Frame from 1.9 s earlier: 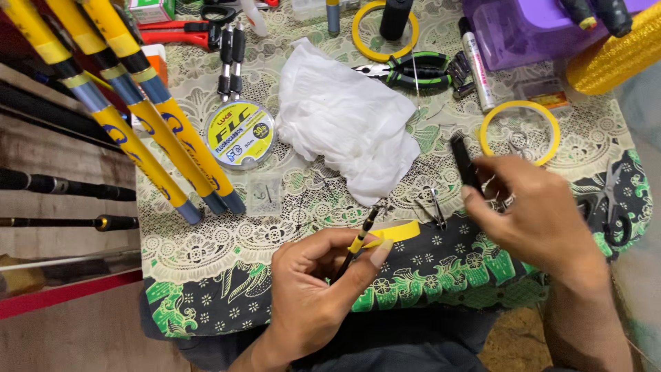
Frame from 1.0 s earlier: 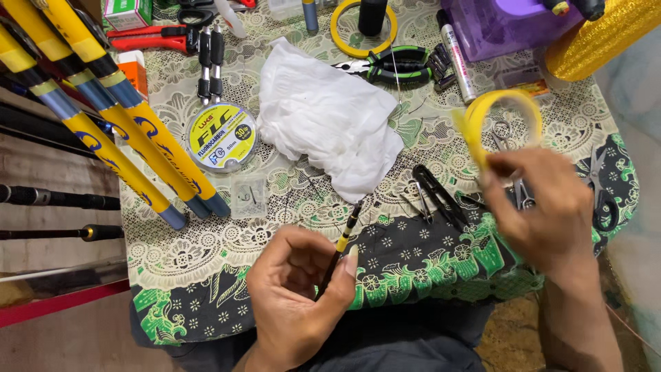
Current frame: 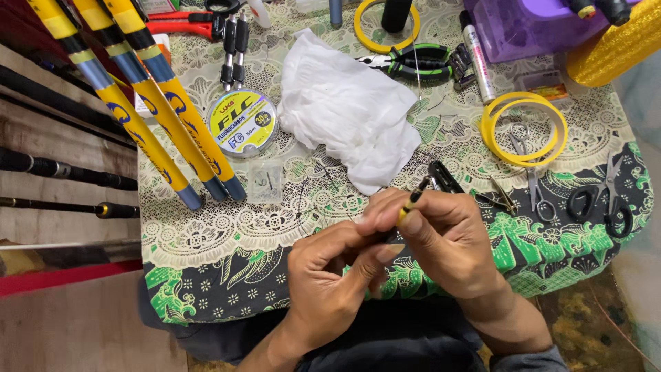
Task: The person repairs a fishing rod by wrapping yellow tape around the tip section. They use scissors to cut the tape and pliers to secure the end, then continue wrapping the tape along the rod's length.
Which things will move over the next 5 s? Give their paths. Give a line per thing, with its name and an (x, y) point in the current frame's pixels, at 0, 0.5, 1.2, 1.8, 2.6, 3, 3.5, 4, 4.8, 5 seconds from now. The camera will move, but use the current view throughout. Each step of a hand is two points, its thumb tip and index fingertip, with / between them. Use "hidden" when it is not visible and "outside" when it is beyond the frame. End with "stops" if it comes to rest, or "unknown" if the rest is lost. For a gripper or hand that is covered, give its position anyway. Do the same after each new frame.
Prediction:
yellow and black telescopic fishing rod: (393, 234) (326, 325) (318, 350) (391, 276) (387, 263) stops
left hand: (395, 249)/(390, 241) (307, 371)/(303, 335) outside (377, 305)/(372, 298) (375, 289)/(374, 279) (382, 287)/(372, 281) (385, 289)/(372, 282) (388, 285)/(374, 283) stops
right hand: (409, 221)/(380, 227) (423, 242)/(418, 229) (472, 180)/(447, 184) (479, 192)/(453, 195) (438, 207)/(423, 207) (435, 212)/(424, 213) (442, 210)/(438, 214) (445, 209)/(440, 215) (445, 208)/(432, 204) (438, 205)/(433, 204)

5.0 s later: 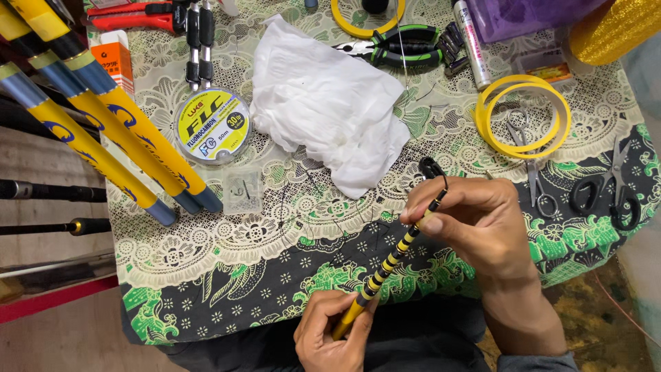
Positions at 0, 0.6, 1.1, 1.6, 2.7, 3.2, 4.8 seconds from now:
yellow and black telescopic fishing rod: (373, 285) (372, 280) (383, 265) (385, 214) (399, 200) (401, 203) (368, 180)
left hand: (372, 297)/(357, 300) (371, 298)/(356, 296) (377, 287)/(366, 274) (380, 245)/(369, 232) (399, 231)/(386, 215) (397, 234)/(386, 220) (376, 215)/(363, 205)
right hand: (422, 222)/(417, 219) (424, 213)/(416, 212) (455, 172)/(441, 169) (450, 111)/(433, 112) (461, 105)/(456, 111) (462, 104)/(450, 116) (101, 117)/(120, 146)

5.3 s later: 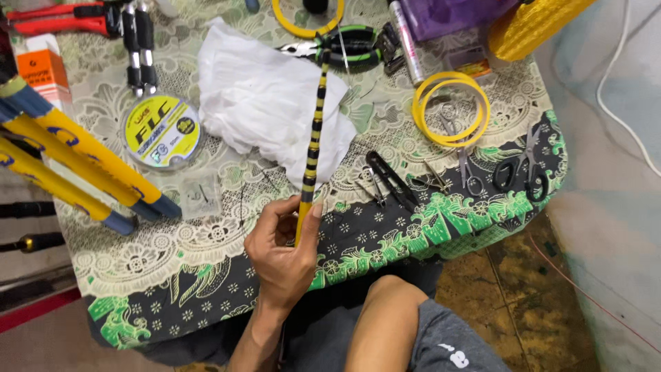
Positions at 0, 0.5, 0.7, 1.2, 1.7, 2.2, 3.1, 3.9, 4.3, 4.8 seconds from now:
yellow and black telescopic fishing rod: (309, 181) (310, 188) (314, 208) (303, 255) (299, 273) (290, 304) (259, 337) (251, 351) (258, 349) (260, 297)
left hand: (319, 211)/(308, 207) (312, 216)/(302, 209) (319, 235)/(311, 231) (307, 278)/(296, 268) (309, 296)/(299, 284) (302, 322)/(292, 312) (267, 352)/(269, 347) (261, 369)/(260, 365) (265, 371)/(260, 364) (280, 332)/(265, 265)

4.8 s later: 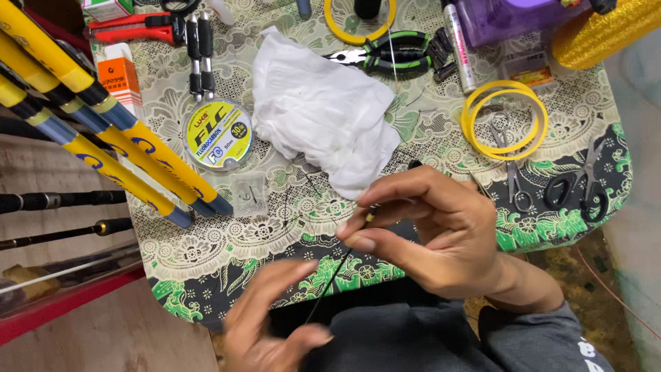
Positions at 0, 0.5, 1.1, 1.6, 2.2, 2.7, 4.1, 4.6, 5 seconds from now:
yellow and black telescopic fishing rod: (315, 308) (372, 237) (360, 222) (357, 215) (350, 227) (347, 229) (376, 216) (383, 215) (383, 223)
yellow tape roll: (503, 119) (503, 119) (503, 119) (524, 122) (466, 204) (424, 205) (431, 183) (427, 186) (425, 190)
left hand: (326, 337)/(312, 271) (378, 246)/(376, 248) (367, 232)/(366, 206) (370, 217)/(361, 198) (371, 212)/(359, 190) (364, 212)/(349, 194) (386, 227)/(373, 215) (376, 225)/(384, 226) (392, 233)/(380, 224)
right hand: (355, 240)/(366, 202) (385, 218)/(376, 210) (482, 135)/(487, 114) (490, 144)/(505, 139) (497, 236)/(492, 211) (439, 244)/(435, 219) (412, 202)/(442, 227) (415, 200)/(438, 226) (421, 206)/(436, 225)

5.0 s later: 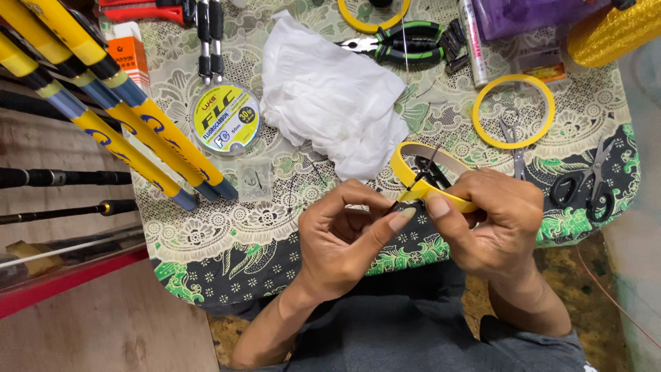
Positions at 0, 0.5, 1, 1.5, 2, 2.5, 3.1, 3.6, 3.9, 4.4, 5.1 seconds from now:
yellow and black telescopic fishing rod: (393, 209) (403, 207) (404, 206) (387, 217) (329, 272) (283, 329) (288, 325) (281, 332) (287, 331) (348, 275) (380, 242)
yellow tape roll: (436, 179) (431, 179) (422, 176) (375, 199) (370, 192) (360, 191) (347, 221) (314, 264) (320, 258) (389, 164) (406, 188)
left hand: (402, 219)/(390, 209) (393, 217)/(406, 220) (392, 216)/(410, 225) (381, 232)/(393, 225) (313, 278)/(319, 253) (302, 335)/(298, 320) (299, 333)/(306, 317) (305, 344)/(308, 312) (299, 333)/(312, 330) (350, 284)/(361, 308) (371, 256)/(381, 277)
right hand: (433, 193)/(446, 214) (428, 195)/(438, 213) (419, 196)/(423, 209) (400, 203)/(394, 185) (392, 194)/(390, 187) (391, 198)/(389, 183) (369, 233)/(367, 220) (327, 287)/(319, 277) (332, 269)/(327, 262) (429, 147)/(419, 148) (419, 188)/(422, 190)

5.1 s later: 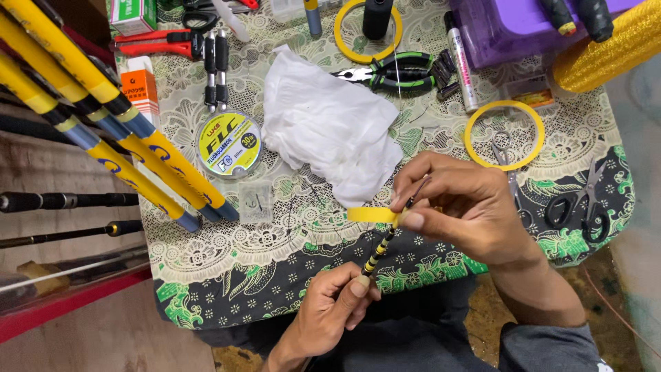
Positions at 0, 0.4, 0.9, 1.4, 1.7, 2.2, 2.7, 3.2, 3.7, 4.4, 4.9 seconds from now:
yellow and black telescopic fishing rod: (370, 267) (369, 262) (369, 259) (370, 260) (371, 261) (371, 260) (375, 261) (380, 239) (387, 219) (379, 238) (381, 246)
yellow tape roll: (390, 216) (387, 207) (384, 207) (385, 206) (386, 206) (385, 206) (404, 185) (431, 143) (427, 143) (459, 149) (456, 147)
left hand: (363, 279)/(374, 299) (362, 274)/(378, 294) (361, 272)/(377, 296) (360, 273)/(378, 296) (361, 274)/(379, 296) (361, 272)/(378, 296) (369, 274)/(385, 288) (379, 254)/(391, 258) (416, 187)/(406, 176) (416, 184)/(418, 173) (413, 195)/(423, 185)
right hand: (403, 216)/(406, 217) (400, 216)/(395, 211) (398, 216)/(391, 210) (401, 216)/(390, 214) (402, 218)/(391, 215) (401, 218)/(391, 216) (425, 186)/(416, 185) (441, 125)/(436, 128) (435, 120)/(431, 124) (460, 153)/(462, 168) (449, 153)/(464, 177)

